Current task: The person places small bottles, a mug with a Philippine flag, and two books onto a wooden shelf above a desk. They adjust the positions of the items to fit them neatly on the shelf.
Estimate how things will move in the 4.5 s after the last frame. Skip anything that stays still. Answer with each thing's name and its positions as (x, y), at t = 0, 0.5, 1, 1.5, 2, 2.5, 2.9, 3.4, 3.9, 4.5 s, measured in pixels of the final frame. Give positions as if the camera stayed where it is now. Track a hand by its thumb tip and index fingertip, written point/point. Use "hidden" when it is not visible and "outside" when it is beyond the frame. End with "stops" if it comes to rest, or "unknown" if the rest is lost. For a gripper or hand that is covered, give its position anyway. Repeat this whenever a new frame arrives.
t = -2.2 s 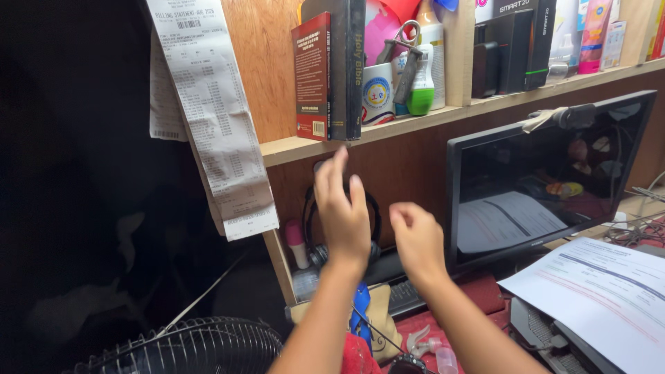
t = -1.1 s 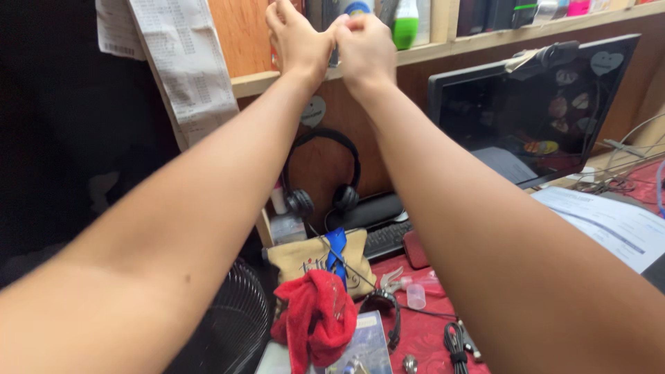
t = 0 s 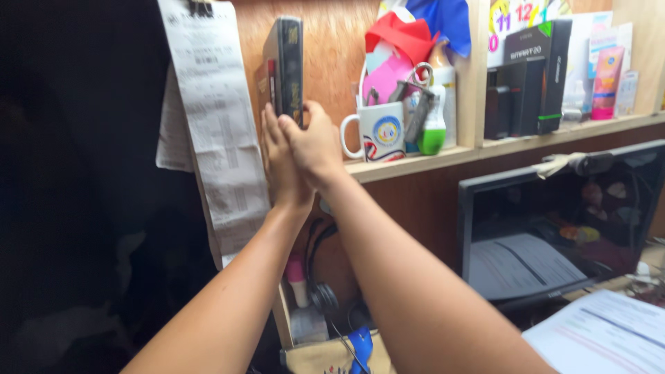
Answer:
black Holy Bible: (288, 88) (285, 87) (282, 92) (275, 101) (271, 105) (261, 98) (241, 95) (241, 101) (276, 97) (276, 97)
thin red book: (269, 88) (267, 95) (267, 102) (265, 114) (262, 117) (256, 86) (235, 82) (234, 85) hidden hidden
left hand: (301, 128)/(265, 104) (303, 146)/(256, 116) (305, 151)/(256, 131) (359, 315)/(339, 281) (343, 280)/(339, 264) (266, 117)/(258, 103) (266, 114)/(236, 91) (272, 115)/(217, 74) (311, 118)/(320, 94) (344, 128)/(345, 110)
right hand: (282, 117)/(299, 106) (277, 128)/(294, 107) (272, 133)/(293, 108) (269, 134)/(288, 109) (267, 134)/(287, 110) (264, 128)/(279, 111) (254, 123)/(263, 115) (255, 146)/(266, 119) (310, 148)/(310, 142) (386, 139)/(395, 110)

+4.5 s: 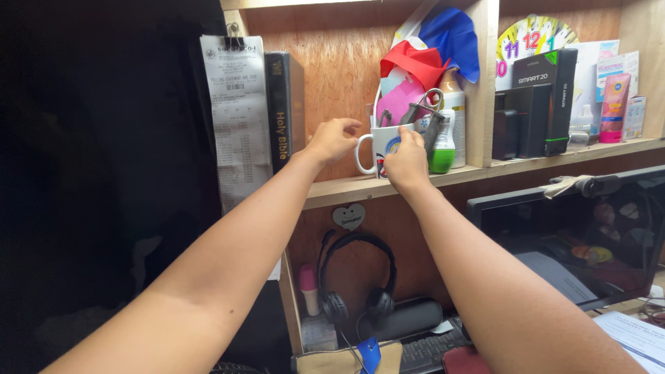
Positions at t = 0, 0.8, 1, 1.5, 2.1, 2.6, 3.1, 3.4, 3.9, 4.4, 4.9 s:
white printed mug with flag and hand gripper: (389, 149) (389, 152) (392, 153) (394, 152) (393, 153) (391, 152) (390, 153) (390, 153) (384, 154) (366, 155) (363, 157)
left hand: (354, 143)/(355, 126) (366, 144)/(367, 146) (365, 144)/(365, 147) (364, 144)/(367, 144) (365, 143)/(362, 153) (367, 141)/(364, 151) (370, 142)/(365, 152) (374, 139)/(363, 154) (375, 144)/(354, 157) (355, 145)/(335, 157) (349, 148)/(326, 156)
right hand: (395, 154)/(403, 126) (399, 157)/(403, 128) (418, 148)/(419, 131) (431, 163)/(453, 135) stops

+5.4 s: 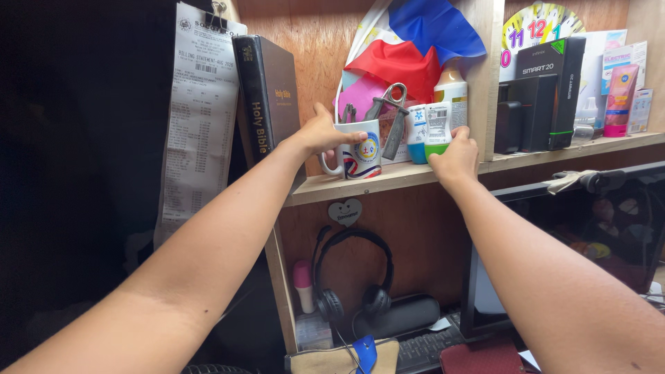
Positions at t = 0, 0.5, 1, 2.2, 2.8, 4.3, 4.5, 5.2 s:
white printed mug with flag and hand gripper: (359, 150) (352, 153) (353, 153) (353, 150) (350, 151) (339, 149) (341, 145) (336, 149)
roll-on deodorant with green cap: (439, 132) (439, 134) (438, 134) (402, 133) (397, 136) (390, 136) stops
left hand: (364, 139)/(323, 114) (359, 139)/(319, 110) (362, 143)/(326, 103) (361, 145)/(324, 98) (358, 142)/(325, 93) (336, 128)/(326, 101) (344, 139)/(325, 107) (327, 140)/(323, 108)
right hand: (432, 158)/(456, 134) (432, 160)/(458, 137) (428, 159)/(454, 144) (396, 158)/(424, 145) (398, 157)/(412, 155) (339, 150)/(349, 142) (347, 143)/(351, 137) (348, 156)/(350, 153)

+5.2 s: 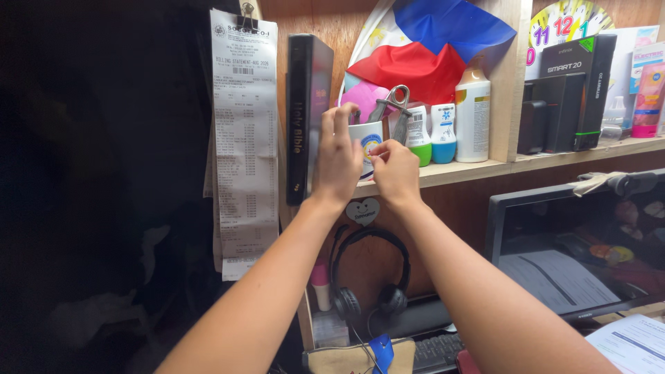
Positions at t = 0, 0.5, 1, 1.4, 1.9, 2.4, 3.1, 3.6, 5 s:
black Holy Bible: (306, 114) (314, 92) (314, 101) (320, 105) (324, 103) (329, 105) (335, 107) stops
thin red book: (286, 130) (296, 92) (297, 85) (303, 87) (307, 85) (311, 90) (312, 107) (305, 123) (305, 123)
left hand: (355, 140)/(354, 107) (320, 143)/(312, 109) (322, 138)/(300, 93) (327, 140)/(308, 94) (334, 138)/(311, 93) (340, 148)/(313, 102) (349, 161)/(307, 127) (365, 178)/(324, 132) outside
right hand: (373, 156)/(375, 153) (328, 152)/(329, 127) (318, 157)/(326, 134) (324, 163)/(334, 133) (339, 160)/(344, 130) (341, 158)/(354, 137) (351, 167)/(350, 159) (383, 166)/(381, 160) outside

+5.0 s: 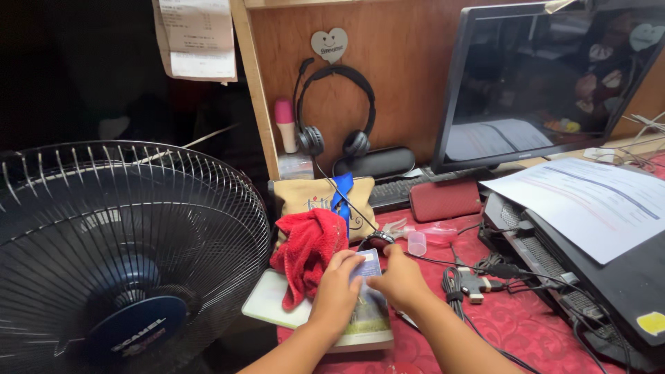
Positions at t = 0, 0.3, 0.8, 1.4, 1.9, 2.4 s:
paperback with blue and green picture cover: (364, 303) (360, 302) (394, 247) (387, 183) (321, 14) outside
left hand: (360, 279)/(361, 258) (356, 273)/(360, 258) (363, 227)/(359, 216) (385, 178)/(362, 144) outside outside
right hand: (371, 283)/(389, 253) (364, 282)/(397, 244) (406, 216)/(406, 216) (400, 152)/(390, 158) outside outside

